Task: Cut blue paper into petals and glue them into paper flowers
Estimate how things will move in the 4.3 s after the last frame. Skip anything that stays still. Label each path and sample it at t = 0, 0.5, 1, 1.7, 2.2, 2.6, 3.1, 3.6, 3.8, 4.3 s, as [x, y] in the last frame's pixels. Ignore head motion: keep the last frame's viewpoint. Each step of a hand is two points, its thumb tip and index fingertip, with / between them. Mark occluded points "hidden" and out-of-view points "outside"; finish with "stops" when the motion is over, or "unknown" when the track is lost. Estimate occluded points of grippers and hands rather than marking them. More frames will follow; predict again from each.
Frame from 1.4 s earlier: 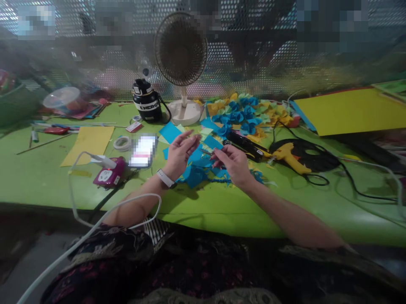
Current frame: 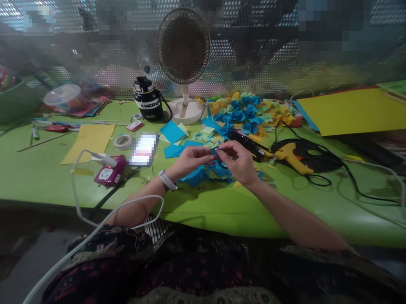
small blue paper piece: [214, 152] [214, 154] [214, 153] [214, 154] [214, 154] [213, 153] [208, 155] [208, 156] [207, 154] [203, 150]
left hand: [216, 159]/[217, 155] [216, 157]/[217, 157] [217, 158]/[216, 158] [217, 158]/[214, 162] [217, 156]/[212, 163] [218, 156]/[211, 162] [212, 147]/[208, 151] [213, 148]/[208, 153] [211, 145]/[206, 150] [208, 141]/[203, 145]
right hand: [217, 151]/[218, 151] [217, 151]/[219, 151] [217, 151]/[218, 153] [216, 151]/[221, 156] [215, 151]/[221, 158] [214, 151]/[222, 161] [227, 161]/[227, 156] [226, 165]/[228, 160] [229, 162]/[232, 159] [216, 162]/[224, 158]

